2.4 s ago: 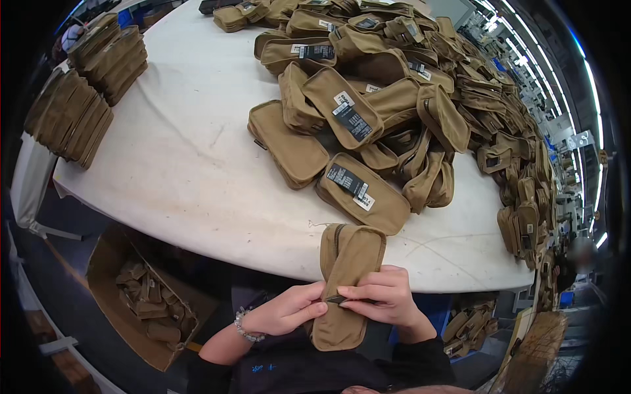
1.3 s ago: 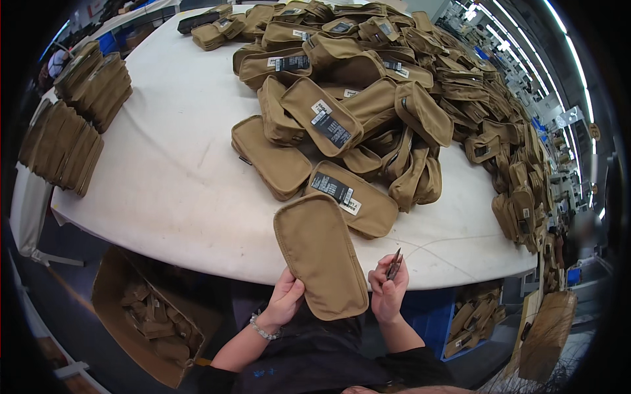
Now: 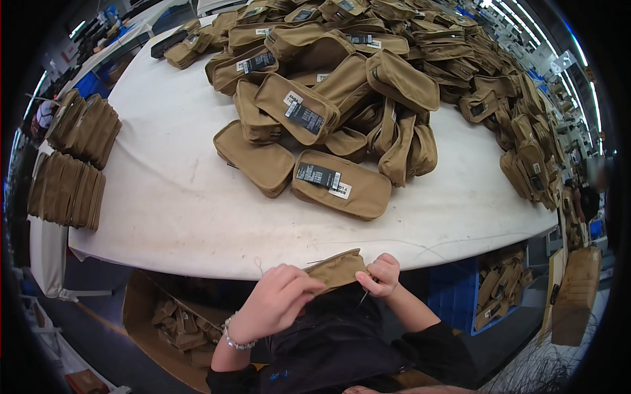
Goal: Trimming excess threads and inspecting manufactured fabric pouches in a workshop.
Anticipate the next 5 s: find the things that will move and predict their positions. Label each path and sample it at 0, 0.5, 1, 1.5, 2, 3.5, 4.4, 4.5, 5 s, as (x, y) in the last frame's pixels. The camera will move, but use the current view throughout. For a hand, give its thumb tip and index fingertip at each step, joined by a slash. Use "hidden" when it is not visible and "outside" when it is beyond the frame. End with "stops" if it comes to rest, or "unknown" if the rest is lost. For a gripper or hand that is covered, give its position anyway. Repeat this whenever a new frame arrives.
tan fabric pouch: (327, 273) (333, 265) (317, 229) (319, 231) (320, 229) (324, 238) stops
metal thread snips: (366, 293) (365, 290) (350, 248) (350, 239) (361, 252) (353, 262) (341, 278) stops
left hand: (313, 304)/(320, 290) (319, 278)/(320, 276) (307, 251)/(308, 249) (316, 255)/(314, 253) (320, 253)/(319, 252) (317, 272)/(319, 266) (312, 271)/(313, 267) (314, 271)/(317, 266) (313, 275)/(315, 272)
right hand: (358, 273)/(354, 276) (351, 266)/(353, 270) (334, 244)/(336, 225) (333, 238)/(347, 233) (351, 252)/(356, 240) (346, 265)/(356, 260) (336, 283)/(347, 279) stops

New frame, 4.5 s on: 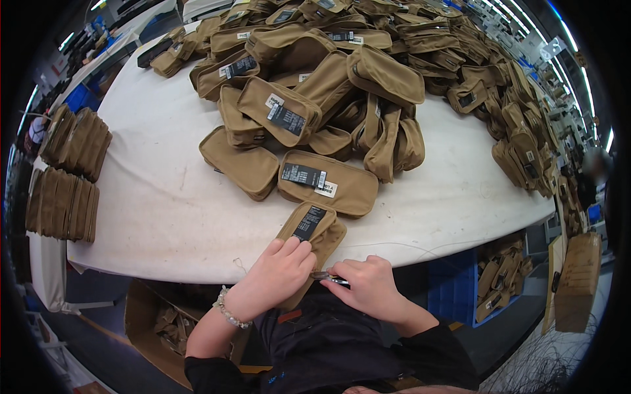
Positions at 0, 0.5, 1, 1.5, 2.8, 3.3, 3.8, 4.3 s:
metal thread snips: (331, 278) (335, 279) (328, 280) (335, 271) (319, 271) stops
right hand: (326, 285)/(337, 278) (330, 283)/(336, 278) (324, 284)/(331, 277) (332, 276)/(339, 267) (320, 277)/(327, 267) (321, 276)/(329, 267) (324, 278)/(330, 267) (320, 280)/(333, 278)

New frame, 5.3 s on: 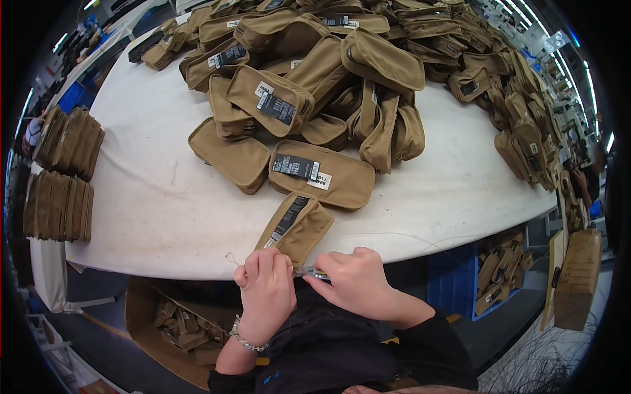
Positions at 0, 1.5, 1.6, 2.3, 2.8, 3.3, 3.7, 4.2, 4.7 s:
tan fabric pouch: (292, 234) (298, 251) (298, 251) (294, 245) (300, 230) stops
metal thread snips: (313, 272) (328, 270) (328, 269) (342, 243) (339, 212) (343, 241) (335, 249) (334, 247) (338, 244)
left hand: (288, 272)/(288, 265) (265, 280)/(266, 280) (265, 285)/(265, 286) (297, 286)/(276, 260) (302, 268)/(299, 240) (309, 260)/(308, 233) stops
right hand: (310, 279)/(327, 272) (324, 279)/(334, 267) (325, 279)/(334, 267) (337, 256)/(343, 239) (323, 222)/(328, 207) (337, 246)/(341, 233) (328, 254)/(334, 245) stops

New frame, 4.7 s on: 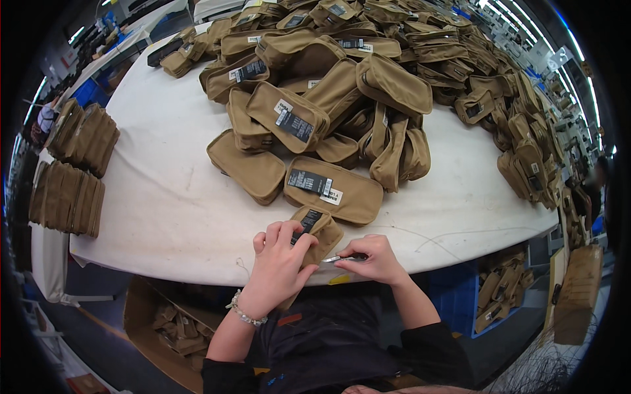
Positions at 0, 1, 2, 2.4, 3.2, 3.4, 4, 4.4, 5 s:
tan fabric pouch: (314, 239) (293, 251) (300, 262) (299, 258) stops
metal thread snips: (345, 257) (307, 231) (342, 274) (347, 273) (342, 257) (331, 262) (315, 262) (317, 263) (317, 267)
left hand: (314, 269)/(314, 245) (268, 248)/(271, 242) (300, 267)/(298, 262) (304, 274)/(306, 269) (313, 276)/(310, 275) (306, 271)/(304, 270) (305, 266)/(303, 268) (307, 270)/(306, 272) (311, 277)/(311, 279)
right hand: (337, 266)/(343, 259) (311, 241)/(315, 230) (328, 279)/(333, 280) (331, 276)/(337, 279) (339, 266)/(341, 245) (336, 267)/(334, 249) (324, 268)/(328, 257) (328, 269)/(326, 256) (331, 270)/(328, 259)

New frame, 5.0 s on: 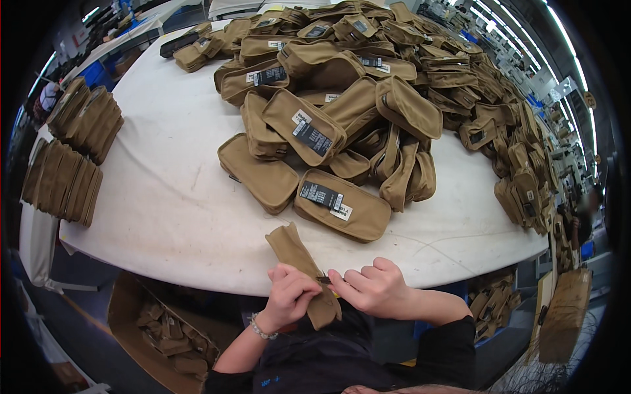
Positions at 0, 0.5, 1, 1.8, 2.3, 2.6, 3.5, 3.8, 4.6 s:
metal thread snips: (324, 280) (324, 281) (333, 279) (337, 280) (337, 277) (333, 277) (347, 277) (344, 275) (331, 277)
left hand: (316, 289)/(317, 291) (316, 292)/(318, 291) (333, 359)/(326, 347) (318, 304)/(303, 296) (320, 297)/(308, 288) (322, 295)/(310, 285) (324, 289)/(312, 280) (325, 285)/(315, 279) unknown
right hand: (338, 284)/(336, 273) (341, 284)/(337, 274) (343, 286)/(344, 272) (345, 287)/(346, 272) (344, 285)/(344, 270) (339, 285)/(339, 269) (348, 285)/(350, 269) (347, 282)/(349, 267) (335, 285)/(338, 272)

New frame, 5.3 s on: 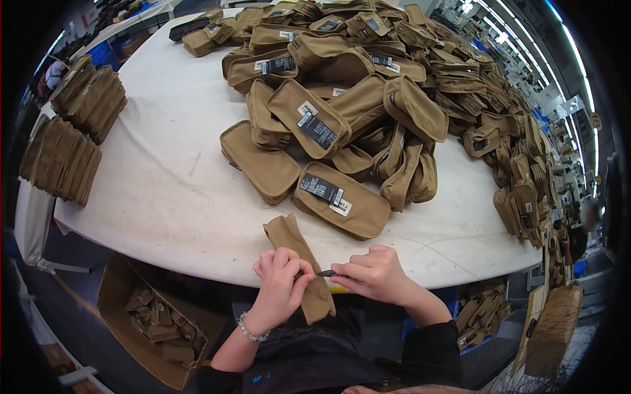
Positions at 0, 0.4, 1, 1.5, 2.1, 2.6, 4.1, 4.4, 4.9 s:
metal thread snips: (328, 273) (335, 275) (328, 254) (326, 252) (338, 252) (351, 279) (346, 290) stops
left hand: (310, 279)/(307, 276) (271, 311)/(262, 306) (300, 275)/(293, 272) (296, 277)/(290, 275) (296, 277)/(292, 276) (298, 278)/(289, 276) (319, 300)/(316, 296) (317, 300)/(316, 297) (262, 320)/(257, 311)
right hand: (334, 282)/(340, 271) (335, 281)/(340, 271) (327, 260)/(330, 247) (324, 261)/(324, 248) (330, 259)/(329, 249) (350, 287)/(347, 272) (345, 299)/(346, 285) stops

